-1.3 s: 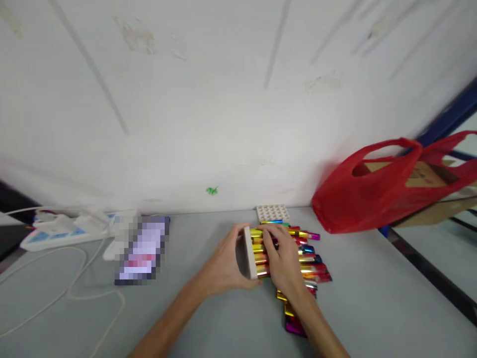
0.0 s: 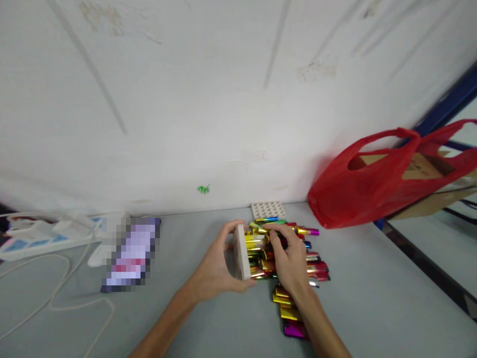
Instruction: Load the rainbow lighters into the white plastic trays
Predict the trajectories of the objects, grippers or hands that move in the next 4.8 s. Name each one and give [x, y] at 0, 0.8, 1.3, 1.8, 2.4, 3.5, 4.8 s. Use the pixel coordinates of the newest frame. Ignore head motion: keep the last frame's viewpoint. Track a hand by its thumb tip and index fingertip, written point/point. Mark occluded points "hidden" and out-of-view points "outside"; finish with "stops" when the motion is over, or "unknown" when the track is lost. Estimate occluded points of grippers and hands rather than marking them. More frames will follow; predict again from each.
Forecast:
white plastic tray: [240, 253] [233, 253] [216, 252] [195, 248] stops
magenta and gold lighter: hidden hidden [254, 303] [247, 311] stops
green and gold lighter: hidden [258, 298] [248, 332] [247, 332] [247, 332] [247, 332] hidden
left hand: [255, 282]/[247, 225] [249, 284]/[240, 226] [233, 281]/[219, 227] [197, 265]/[188, 227] [233, 228]/[235, 224] [236, 288]/[237, 257] [270, 249]/[274, 251]
right hand: [274, 230]/[264, 229] [270, 235]/[260, 236] [260, 242]/[251, 242] [262, 240]/[254, 240] [318, 228]/[308, 225] [301, 237]/[292, 232] [285, 299]/[272, 291]

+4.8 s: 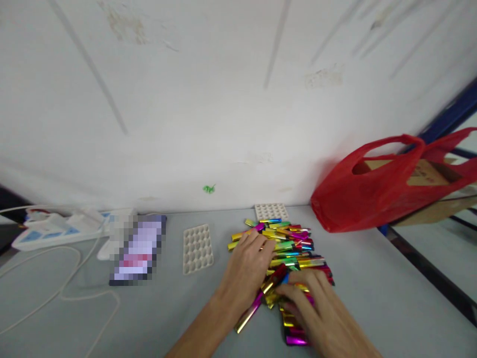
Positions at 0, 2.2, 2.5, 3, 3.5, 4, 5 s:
right hand: [287, 300]/[274, 292] [297, 263]/[287, 254] [308, 282]/[297, 270] [321, 287]/[312, 276] [316, 276]/[310, 261] [317, 281]/[307, 269] [234, 322]/[234, 318]

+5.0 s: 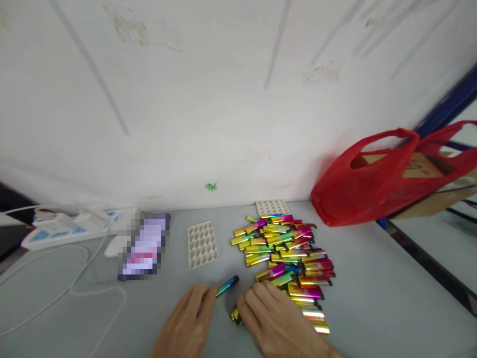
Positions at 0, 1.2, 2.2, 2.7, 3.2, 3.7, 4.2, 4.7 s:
right hand: [240, 312]/[239, 309] [305, 276]/[297, 266] [257, 291]/[246, 279] [248, 294]/[238, 275] [243, 292]/[236, 277] [273, 216]/[265, 215] [282, 223]/[276, 223] [289, 217]/[283, 217]

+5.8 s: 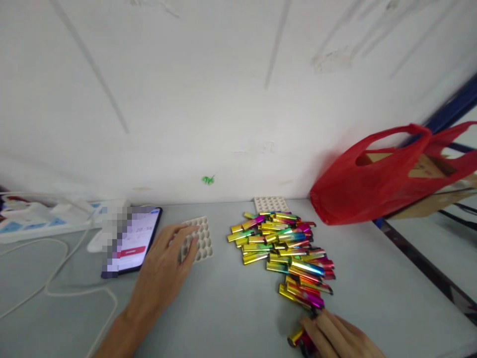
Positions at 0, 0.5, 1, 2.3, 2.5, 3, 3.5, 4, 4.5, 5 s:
white plastic tray: [198, 240] [198, 240] [198, 240] [197, 241] [200, 250] [209, 291] [224, 289] [223, 293] [224, 295] [227, 300]
small bunch of magenta and gold lighters: [306, 301] [308, 264] [303, 259] hidden hidden hidden hidden hidden hidden hidden
left hand: [194, 238]/[200, 229] [195, 239]/[201, 229] [195, 239]/[202, 228] [200, 243]/[204, 226] [202, 248]/[204, 233] [215, 273]/[216, 266] [223, 286]/[224, 265] [221, 265]/[222, 270] stops

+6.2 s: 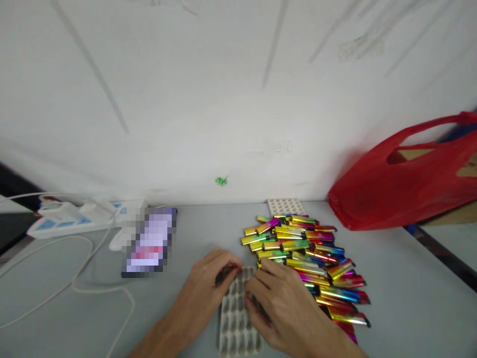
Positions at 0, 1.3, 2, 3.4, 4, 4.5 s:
white plastic tray: [239, 311] [236, 307] [247, 311] [246, 306] [252, 305] [253, 304]
left hand: [236, 268]/[241, 275] [235, 266]/[239, 271] [236, 277]/[242, 280] [238, 275]/[242, 276] [230, 286]/[243, 278] [239, 284]/[248, 274]
right hand: [248, 296]/[252, 307] [255, 293]/[236, 279] [253, 293]/[250, 297] [271, 273]/[257, 256] [266, 266]/[255, 267] [270, 262]/[259, 265]

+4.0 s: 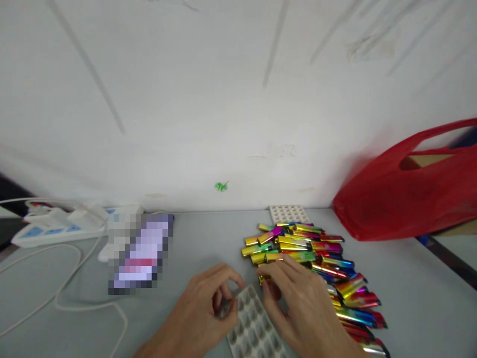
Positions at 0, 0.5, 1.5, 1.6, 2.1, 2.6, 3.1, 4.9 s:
green and gold lighter: hidden hidden hidden hidden hidden hidden [259, 277] [264, 302]
left hand: [229, 304]/[243, 295] [238, 302]/[249, 290] [234, 341]/[247, 327] [236, 341]/[243, 333] [238, 342]/[241, 335] [240, 344]/[241, 335] [250, 303]/[247, 298] [247, 318]/[255, 298]
right hand: [269, 282]/[257, 282] [273, 278]/[261, 281] [282, 282]/[266, 272] [281, 283]/[264, 271] [280, 281]/[264, 273] [276, 278]/[262, 276] [269, 278]/[277, 282] [268, 293]/[254, 318]

